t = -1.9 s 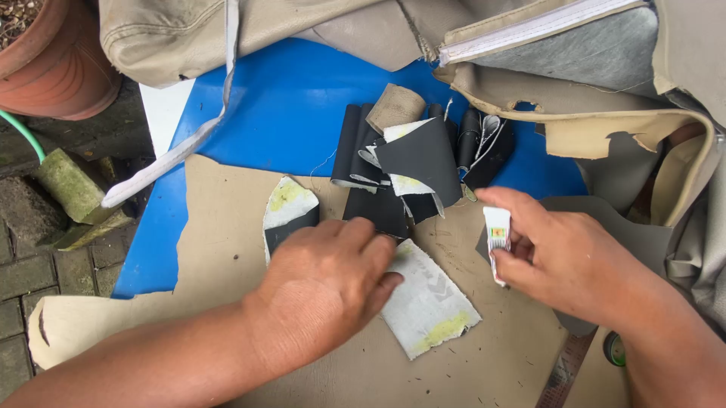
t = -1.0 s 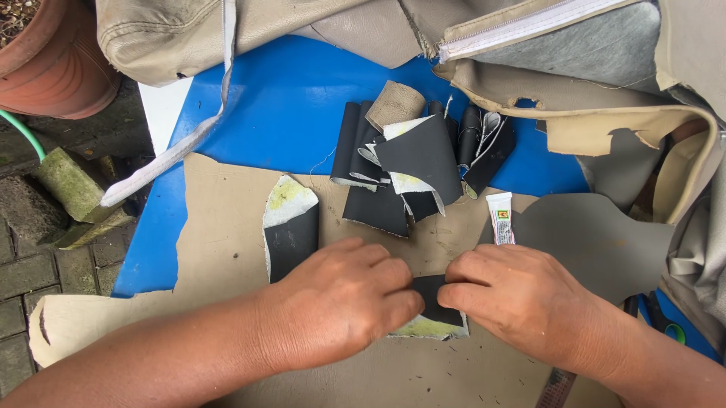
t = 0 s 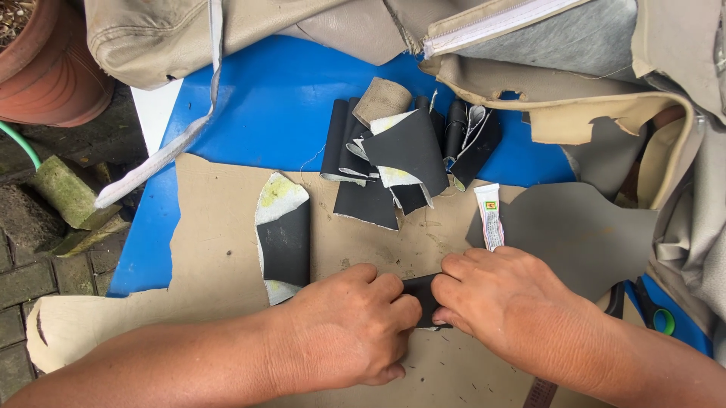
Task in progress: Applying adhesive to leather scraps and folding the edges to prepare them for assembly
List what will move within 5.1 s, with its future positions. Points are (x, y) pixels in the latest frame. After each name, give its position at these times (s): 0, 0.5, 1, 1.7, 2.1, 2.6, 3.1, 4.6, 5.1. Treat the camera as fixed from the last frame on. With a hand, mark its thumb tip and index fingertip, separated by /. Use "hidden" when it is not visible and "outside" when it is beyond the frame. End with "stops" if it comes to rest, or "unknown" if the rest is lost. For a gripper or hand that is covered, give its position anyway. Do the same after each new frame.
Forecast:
black leather scrap with white backing: (423, 301) (424, 308) hidden hidden hidden (262, 238) stops
black leather scrap with glue smudge: (408, 151) (408, 151) (408, 151) (408, 151) (411, 153) (409, 238) (426, 261) (414, 300) (410, 298)
left hand: (403, 358)/(383, 336) (409, 313)/(388, 290) (311, 268)/(344, 258) (364, 262)/(381, 226) (396, 263)/(397, 187) (409, 343)/(431, 280) (414, 397)/(409, 342) (405, 286)/(386, 301) (408, 316)/(391, 294)
right hand: (437, 316)/(458, 302) (423, 297)/(432, 289) (421, 316)/(420, 297) (420, 305)/(423, 298) (425, 298)/(428, 287) (449, 278)/(446, 251) (459, 237)/(457, 236) (436, 295)/(427, 308) (410, 314)/(432, 298)

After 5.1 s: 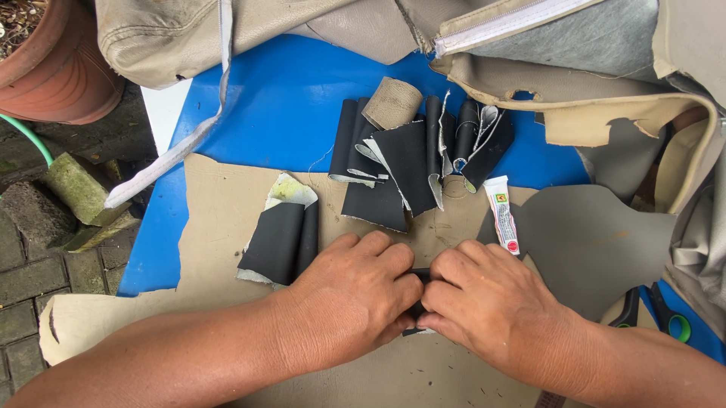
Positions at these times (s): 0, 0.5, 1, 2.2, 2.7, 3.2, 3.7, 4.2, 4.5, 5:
black leather scrap with glue smudge: (419, 300) (425, 297) (430, 289) (415, 287) (310, 225) (292, 232) (413, 263) (412, 313) (319, 225) (320, 245)
left hand: (417, 319)/(400, 297) (392, 305)/(399, 306) (410, 305)/(382, 321) (370, 270)/(392, 268) (265, 195)/(306, 208) (258, 201)/(298, 200) (363, 267)/(381, 247) (381, 306)/(429, 280) (290, 226)/(336, 184) (301, 232)/(298, 207)
right hand: (419, 317)/(441, 301) (439, 323)/(422, 325) (420, 351)/(435, 324) (473, 275)/(460, 279) (438, 314)/(430, 284) (435, 312)/(427, 294) (440, 342)/(425, 262) (438, 323)/(432, 294) (441, 310)/(429, 277) (441, 307)/(433, 287)

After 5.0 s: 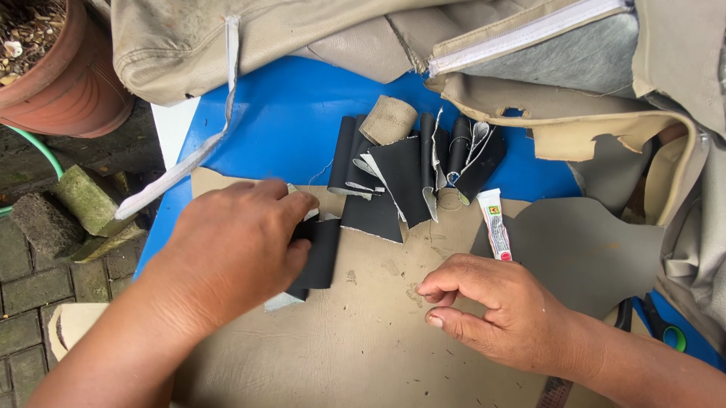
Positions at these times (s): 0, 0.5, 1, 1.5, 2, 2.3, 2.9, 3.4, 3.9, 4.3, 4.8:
small white glue tube: (495, 226) (495, 226) (495, 226) (495, 226) (495, 226) (495, 226) (495, 226) (495, 226) (479, 245) (446, 251) (440, 257)
black leather scrap with glue smudge: (316, 254) (309, 248) (301, 241) stops
black leather scrap with pointed corner: (400, 179) (400, 179) (385, 229) (424, 262) (443, 318) (430, 310) (438, 279) (438, 279) (415, 292) (425, 303) (419, 304)
left hand: (299, 242)/(297, 218) (379, 278)/(397, 238) (412, 280)/(389, 304) (409, 335)/(396, 337) (404, 293)/(396, 245) (391, 310)/(410, 250) (458, 374)/(484, 318) (450, 362)/(470, 354) (415, 370)/(442, 348) (429, 390)/(437, 308) (425, 370)/(437, 319)
right hand: (434, 314)/(425, 294) (405, 283)/(417, 235) (435, 325)/(423, 288) (488, 255)/(506, 230) (475, 265)/(475, 249) (666, 168)/(539, 173) (698, 231)/(496, 193) (616, 288)/(453, 241) (496, 274)/(475, 210) (439, 263)/(432, 240) (438, 262)/(426, 247)

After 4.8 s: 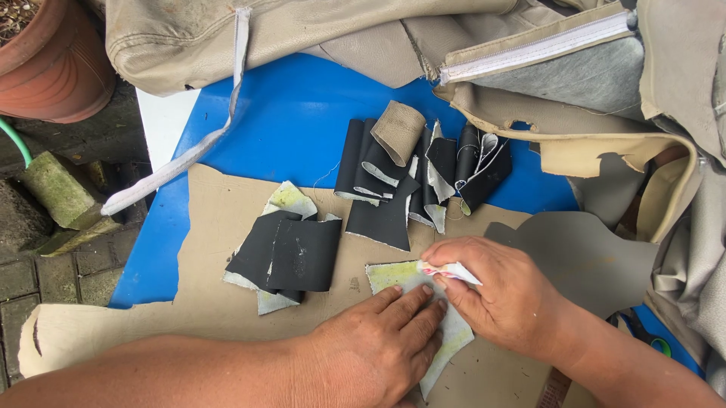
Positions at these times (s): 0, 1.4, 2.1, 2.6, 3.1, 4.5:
small white glue tube: (450, 272) (500, 211) stops
black leather scrap with pointed corner: (425, 317) (424, 326) (423, 301) (417, 306) (414, 304) (326, 269)
left hand: (427, 384)/(440, 332) (383, 304)/(378, 277) (395, 304)/(383, 318) (412, 359)/(377, 330) (396, 334)/(388, 269) (318, 220)/(340, 215)
right hand: (446, 275)/(434, 259) (455, 271)/(433, 257) (455, 306)/(438, 305) (422, 329)/(435, 318) (439, 329)/(446, 281) (421, 357)/(420, 340)

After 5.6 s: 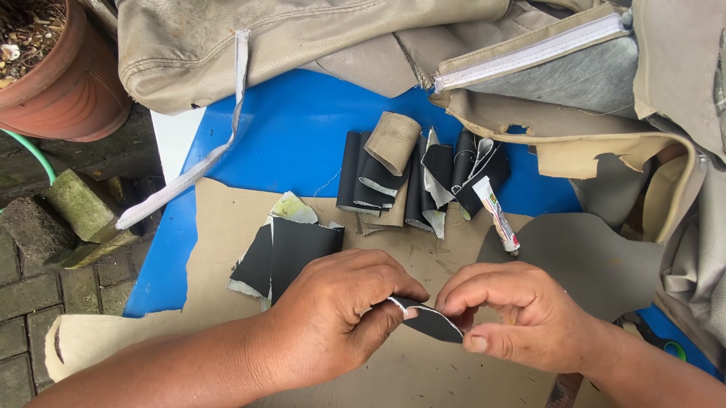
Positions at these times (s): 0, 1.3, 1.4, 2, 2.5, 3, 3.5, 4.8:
small white glue tube: (496, 214) (496, 214) (496, 214) (498, 210) (456, 293) (475, 288) (525, 251) (524, 224)
black leather scrap with grid-marked backing: (428, 320) (429, 330) (433, 329) (447, 336) (446, 343) (447, 341) (448, 337) (456, 326)
left hand: (405, 303)/(422, 299) (406, 313)/(393, 274) (395, 309)/(399, 277) (412, 335)/(398, 321) (410, 332)/(407, 305) (408, 343)/(403, 311) (416, 325)/(423, 271) (440, 357)/(410, 378)
right hand: (465, 338)/(441, 315) (453, 281)/(446, 262) (471, 267)/(475, 235) (500, 232)/(511, 227) (428, 293)/(429, 280) (454, 289)/(451, 279) (510, 282)/(511, 240) (498, 355)/(492, 358)

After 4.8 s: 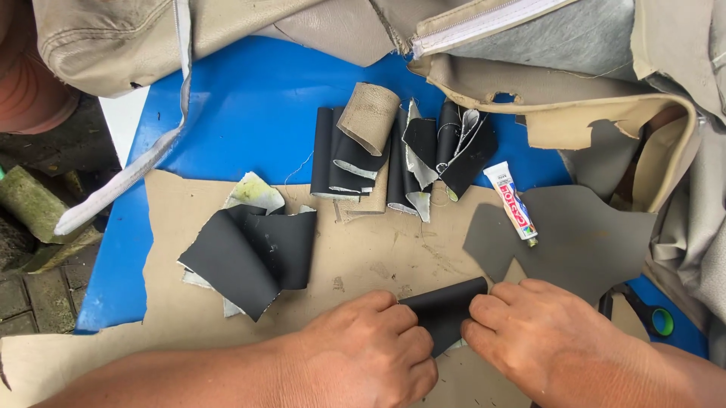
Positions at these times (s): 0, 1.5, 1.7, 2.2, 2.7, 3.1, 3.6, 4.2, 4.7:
black leather scrap with grid-marked backing: (445, 312) (442, 330) (432, 326) (306, 245) (268, 281) (253, 245) stops
black leather scrap with loose white thread: (470, 159) (470, 159) (470, 159) (470, 159) (470, 159) (470, 159) (507, 145) (421, 265) (466, 296)
left hand: (430, 347)/(400, 372) (439, 321)/(438, 311) (427, 300)/(436, 300) (290, 221)/(317, 191) (276, 185)/(286, 154) (416, 352)/(413, 347) (415, 337)/(422, 327) (431, 318)/(425, 299) (423, 320)/(422, 322)
right hand: (489, 337)/(483, 340) (441, 317)/(455, 316) (444, 314)/(437, 305) (434, 318)/(406, 281) (424, 283)/(424, 259) (441, 226)/(457, 170) (498, 163)/(490, 155) (441, 304)/(448, 299) (469, 221)/(471, 210)

